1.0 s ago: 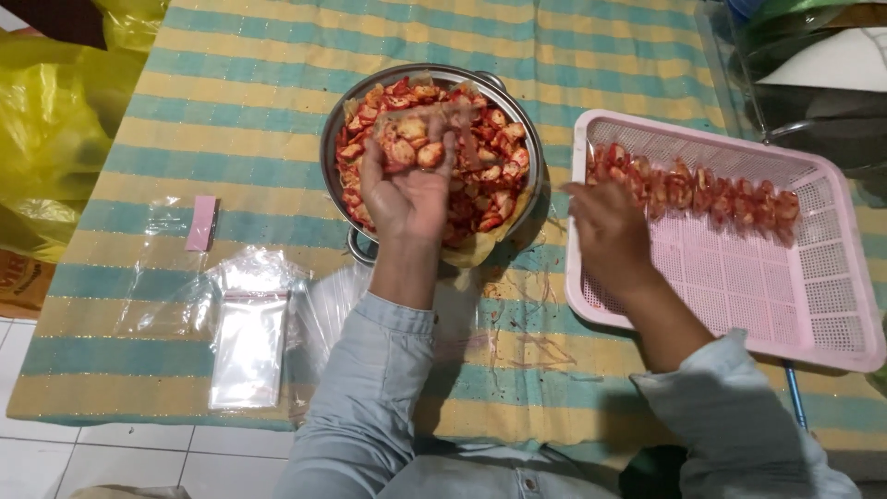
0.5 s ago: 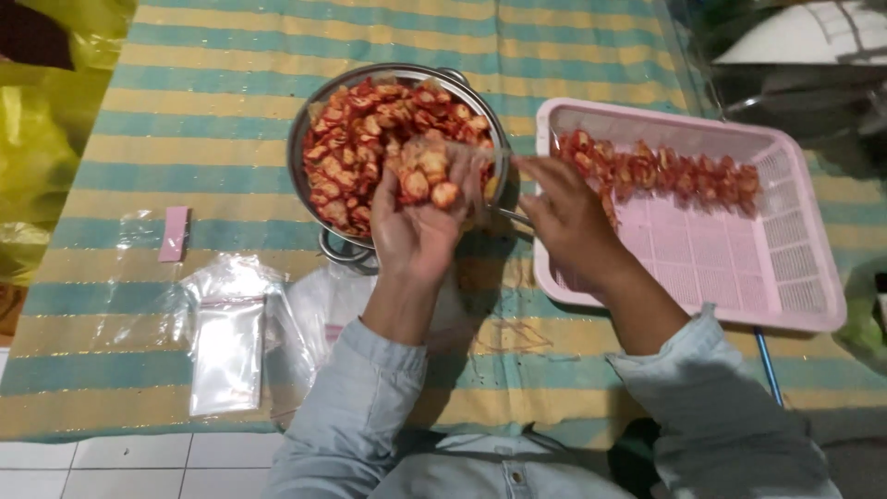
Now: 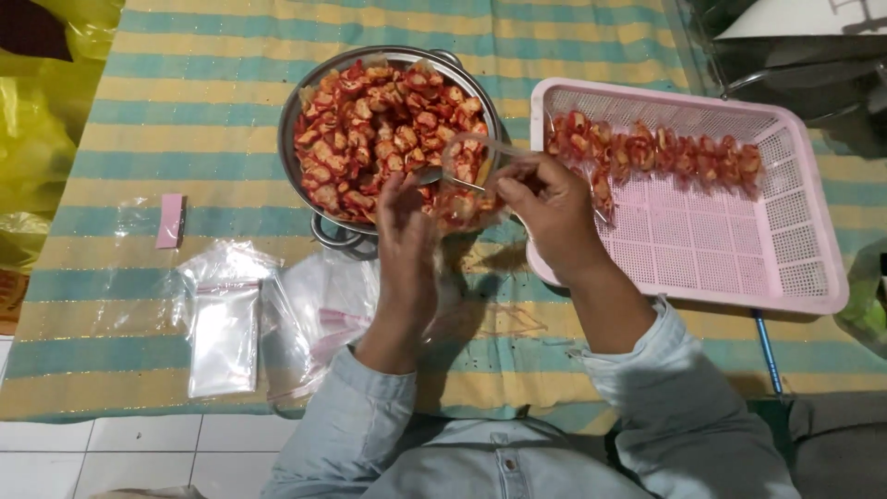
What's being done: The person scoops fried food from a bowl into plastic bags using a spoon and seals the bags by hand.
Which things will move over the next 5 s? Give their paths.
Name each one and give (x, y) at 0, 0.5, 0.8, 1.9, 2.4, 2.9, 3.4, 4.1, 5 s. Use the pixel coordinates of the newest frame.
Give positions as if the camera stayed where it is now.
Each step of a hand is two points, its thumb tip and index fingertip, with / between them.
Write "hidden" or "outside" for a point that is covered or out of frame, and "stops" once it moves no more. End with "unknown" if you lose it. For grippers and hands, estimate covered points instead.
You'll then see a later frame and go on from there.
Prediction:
small clear bag filled with red fried snacks: (464, 194) (471, 246) (477, 267) (494, 330) (512, 332) (478, 312) (489, 314) (496, 316) (496, 303)
left hand: (430, 210)/(402, 175) (457, 236)/(436, 242) (474, 242)/(449, 236) (500, 317)/(503, 295) (500, 319)/(511, 295) (467, 283)/(459, 276) (459, 290)/(458, 277) (457, 300)/(460, 302) (482, 324)/(454, 302)
right hand: (497, 185)/(496, 177) (492, 214)/(495, 206) (500, 227)/(498, 221) (498, 277)/(496, 282) (553, 233)/(534, 248) (517, 285)/(510, 258) (508, 287)/(506, 277) (529, 296)/(514, 300) (514, 314)/(503, 275)

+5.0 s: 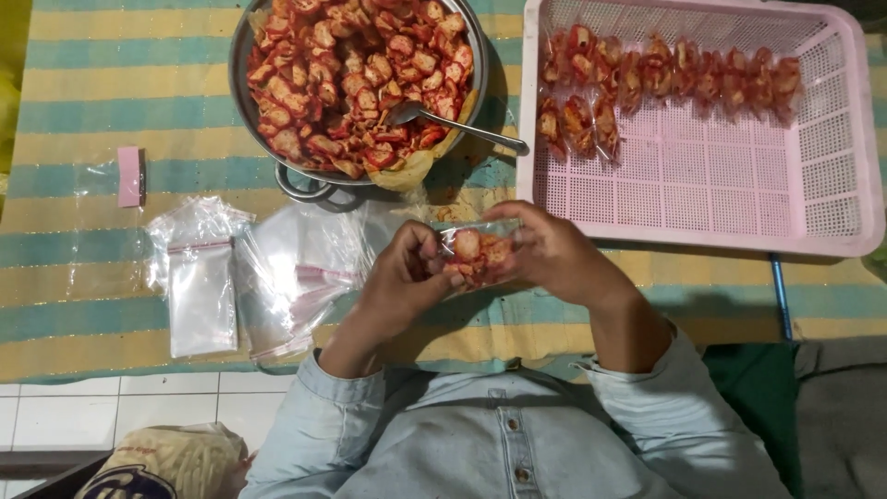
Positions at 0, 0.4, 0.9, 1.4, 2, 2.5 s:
small clear bag filled with red fried snacks: (478, 255) (478, 278) (648, 112) (636, 143) stops
left hand: (462, 278)/(432, 256) (447, 292)/(429, 265) (406, 294)/(406, 239) (341, 265)/(331, 245) (380, 267)/(382, 256) (397, 276)/(386, 251)
right hand: (496, 266)/(486, 223) (501, 277)/(488, 249) (668, 128)/(671, 117) (644, 184)/(640, 118) (474, 252)/(456, 239) (436, 261)/(443, 262)

